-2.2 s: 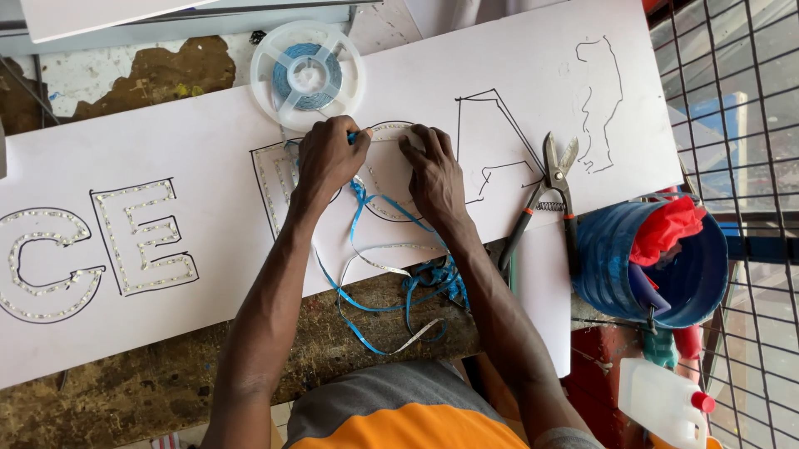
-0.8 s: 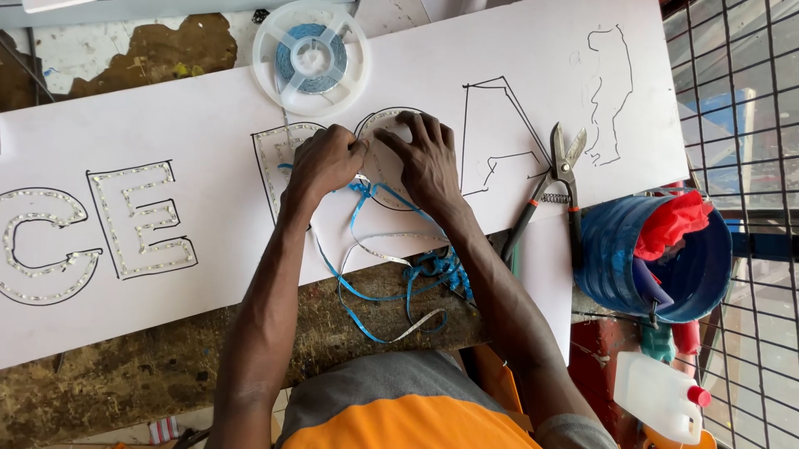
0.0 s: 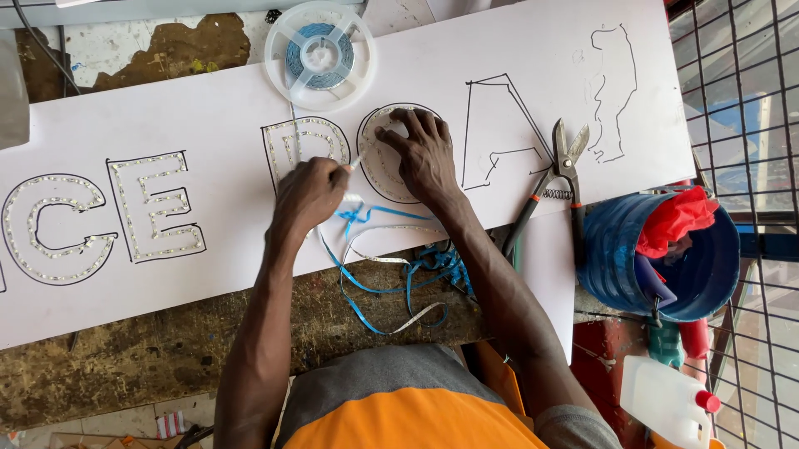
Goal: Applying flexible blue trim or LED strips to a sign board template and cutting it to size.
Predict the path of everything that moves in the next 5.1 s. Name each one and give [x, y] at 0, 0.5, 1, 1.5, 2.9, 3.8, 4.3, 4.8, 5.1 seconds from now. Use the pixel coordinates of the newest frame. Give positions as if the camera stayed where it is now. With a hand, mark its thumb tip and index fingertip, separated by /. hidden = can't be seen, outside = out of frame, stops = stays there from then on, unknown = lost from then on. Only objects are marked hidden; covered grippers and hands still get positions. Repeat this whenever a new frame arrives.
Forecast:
tin snips with black and orange handles: [562, 177] [563, 176] [572, 186] [443, 170] [412, 176] [412, 173] [413, 168] [463, 163] [531, 136]
white LED strip: [353, 166] [370, 142] [376, 135] [370, 128] [371, 126] [371, 125] [366, 120] [358, 108] [346, 182]
tangled blue backing tape: [351, 218] [304, 197] [303, 197] [302, 185] [354, 179] [354, 179] [354, 179] [307, 157] [289, 188]
left hand: [343, 174]/[345, 189] [368, 155]/[361, 136] [365, 143]/[363, 145] [361, 138]/[362, 136] [366, 123]/[373, 127] [364, 122]/[373, 125] [358, 119]/[364, 123] [377, 123]/[358, 103] [355, 141]/[350, 127]
right hand: [402, 140]/[380, 139] [487, 192]/[556, 150] [542, 240]/[580, 185] [465, 234]/[440, 176] [420, 206]/[403, 186] [420, 202]/[407, 193] [425, 204]/[408, 180] [469, 208]/[458, 166] [509, 193]/[544, 137]

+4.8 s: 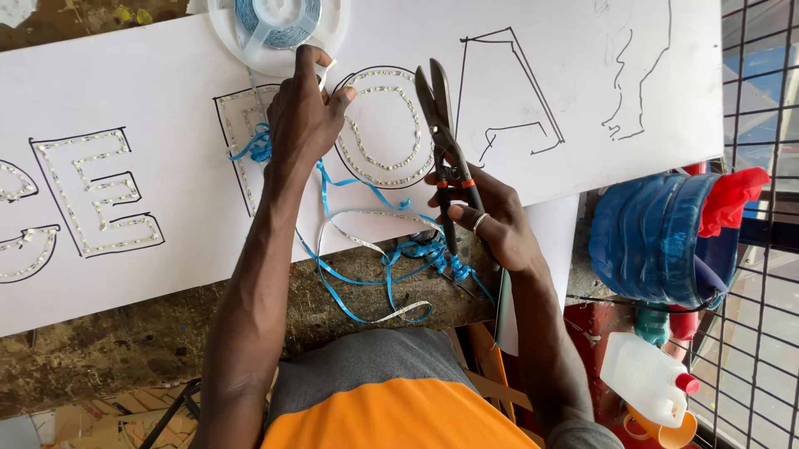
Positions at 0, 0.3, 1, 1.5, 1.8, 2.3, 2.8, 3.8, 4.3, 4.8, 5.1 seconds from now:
tin snips with black and orange handles: [448, 150] [530, 113] [561, 104] stops
white LED strip: [326, 75] [312, 169] [317, 122] [314, 121] [314, 122] [316, 124] [312, 128] [311, 129] [336, 214] stops
tangled blue backing tape: [260, 146] [236, 188] [253, 187] [251, 178] [252, 177] [256, 176] [252, 179] [256, 174] [264, 172] stops
left hand: [349, 93]/[324, 70] [320, 121]/[315, 103] [333, 127]/[312, 108] [333, 126]/[316, 108] [334, 126]/[316, 112] [334, 122]/[317, 110] [327, 118]/[316, 111] [332, 124]/[322, 104] [338, 127]/[346, 116] stops
right hand: [452, 211]/[443, 155] [500, 184]/[545, 120] [369, 99]/[357, 93] [373, 98]/[346, 100] [380, 92]/[348, 102] [355, 103]/[354, 106] [347, 104]/[361, 109] [357, 102]/[361, 99] [389, 121]/[363, 116] [377, 95]/[364, 93] [367, 82]/[358, 94]

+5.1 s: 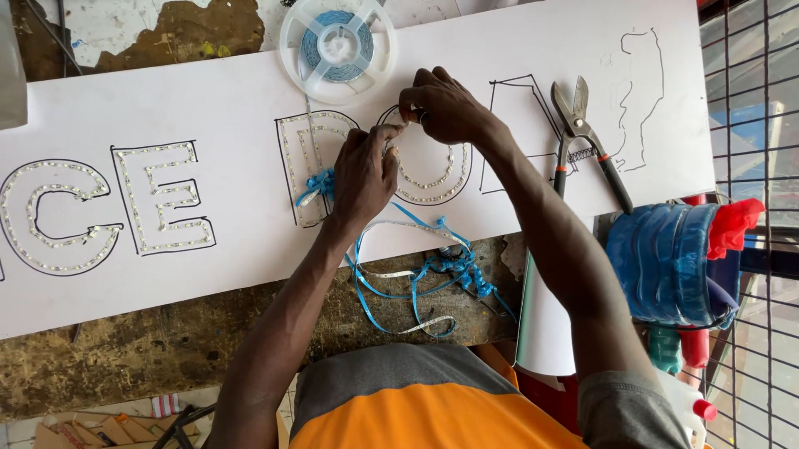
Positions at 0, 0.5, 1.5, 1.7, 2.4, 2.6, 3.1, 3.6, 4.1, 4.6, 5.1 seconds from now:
tin snips with black and orange handles: [579, 137] [579, 137] [579, 137] [579, 137] [579, 137] [579, 137] [579, 137] [579, 137] [519, 137] [387, 154] [376, 159]
white LED strip: [381, 223] [384, 223] [443, 259] [481, 246] [391, 266] [451, 314] [525, 234] [532, 288] [509, 299] [457, 276] [413, 276]
tangled blue backing tape: [322, 183] [322, 183] [399, 322] [353, 313] [171, 169] [199, 169] [337, 157] [438, 307] stops
left hand: [390, 153]/[399, 134] [391, 157]/[403, 141] [428, 264]/[442, 218] [395, 260]/[408, 248] [323, 191]/[328, 156] [462, 324]/[478, 310] [319, 129]/[334, 125] [579, 204]/[571, 180] [495, 175]/[492, 165] [375, 207]/[371, 208] [414, 245]/[422, 223]
right hand: [413, 113]/[404, 123] [412, 121]/[403, 106] [480, 237]/[470, 238] [649, 254]/[643, 257] [568, 268]/[592, 269] [518, 268]/[561, 271] [774, 334]/outside [619, 242]/[633, 238] [587, 244]/[601, 236] [480, 235]/[499, 226] [424, 268]/[433, 243]

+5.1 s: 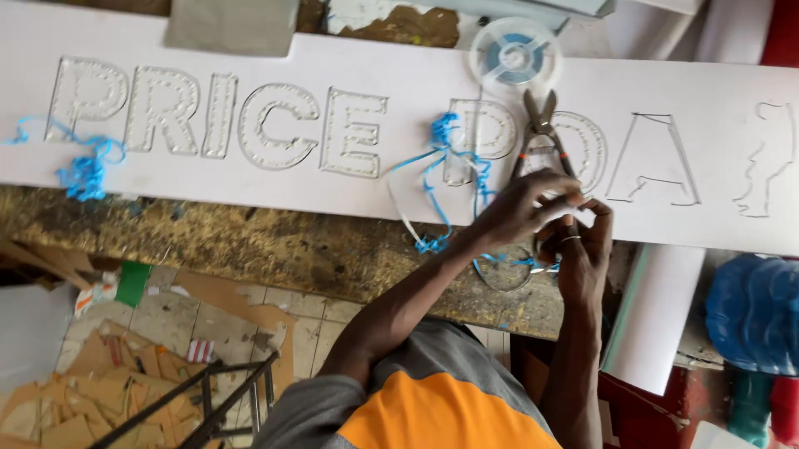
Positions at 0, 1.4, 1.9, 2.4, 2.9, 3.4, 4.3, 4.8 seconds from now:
white LED strip: [556, 231] [698, 191] [656, 233] [644, 193] [637, 199] [636, 193] [624, 206] [626, 219]
left hand: [575, 197]/[583, 183] [590, 50]/[582, 50] [649, 178]/[649, 171] [642, 173]/[639, 163] [618, 177]/[626, 175] [628, 172]/[641, 171] [637, 185]/[631, 178] [632, 196]/[639, 174]
right hand: [571, 224]/[582, 206] [772, 286]/[781, 258] [757, 243]/[775, 222] [650, 213]/[637, 210] [637, 212]/[623, 206] [631, 207]/[617, 201] [618, 225]/[632, 204] [629, 237]/[625, 220]

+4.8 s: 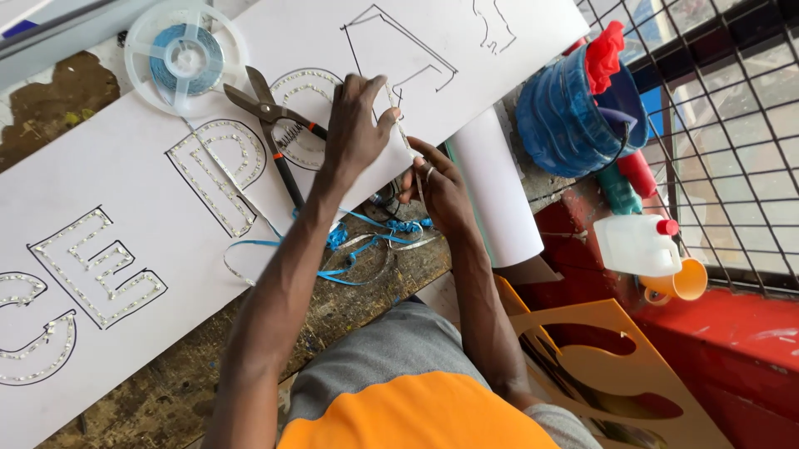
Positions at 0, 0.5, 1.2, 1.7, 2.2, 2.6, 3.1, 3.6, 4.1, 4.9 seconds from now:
white LED strip: [406, 140] [396, 128] [394, 126] [399, 177] [397, 177] [394, 190] [388, 126] [382, 162] [429, 161] [228, 105]
tangled blue backing tape: [336, 236] [336, 236] [336, 236] [336, 236] [336, 236] [336, 236] [336, 236] [336, 236] [336, 236] [289, 217]
left hand: [396, 113]/[384, 88] [406, 139]/[404, 139] [389, 124]/[385, 129] [389, 124]/[379, 135] [383, 122]/[380, 139] [387, 125]/[374, 138] [373, 127]/[367, 134] [368, 129]/[369, 128] [409, 179]/[411, 172] [216, 128]/[208, 124]
right hand: [416, 158]/[406, 140] [415, 173]/[413, 143] [414, 118]/[397, 111] [416, 113]/[402, 111] [412, 117]/[402, 109] [408, 122]/[401, 107] [401, 124]/[394, 109] [398, 182]/[392, 155] [460, 200]/[449, 195] [405, 164]/[395, 153]

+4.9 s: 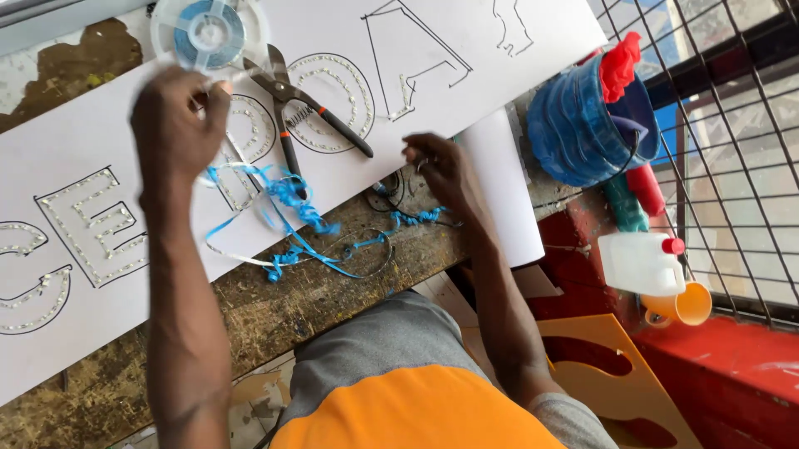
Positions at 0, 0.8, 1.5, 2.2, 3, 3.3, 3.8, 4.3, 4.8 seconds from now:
white LED strip: [243, 77] [382, 117] [383, 112] [387, 88] [390, 83] [386, 76] [387, 77] [384, 70] [342, 39]
tangled blue backing tape: [290, 193] [260, 121] [260, 121] [260, 121] [260, 121] [260, 121] [260, 121] [260, 121] [292, 203]
left hand: [229, 98]/[221, 93] [379, 121]/[376, 120] [376, 113]/[377, 113] [380, 92]/[386, 93] [393, 89]/[388, 86] [379, 58]/[382, 56] [378, 58]/[384, 59] [379, 60]/[379, 47] [330, 36]/[328, 46]
right hand: [411, 155]/[402, 144] [405, 120]/[397, 117] [404, 116]/[398, 115] [417, 123]/[389, 107] [400, 119]/[399, 107] [403, 131]/[391, 110] [406, 135]/[391, 108] [393, 121]/[387, 92] [392, 70]/[378, 52]

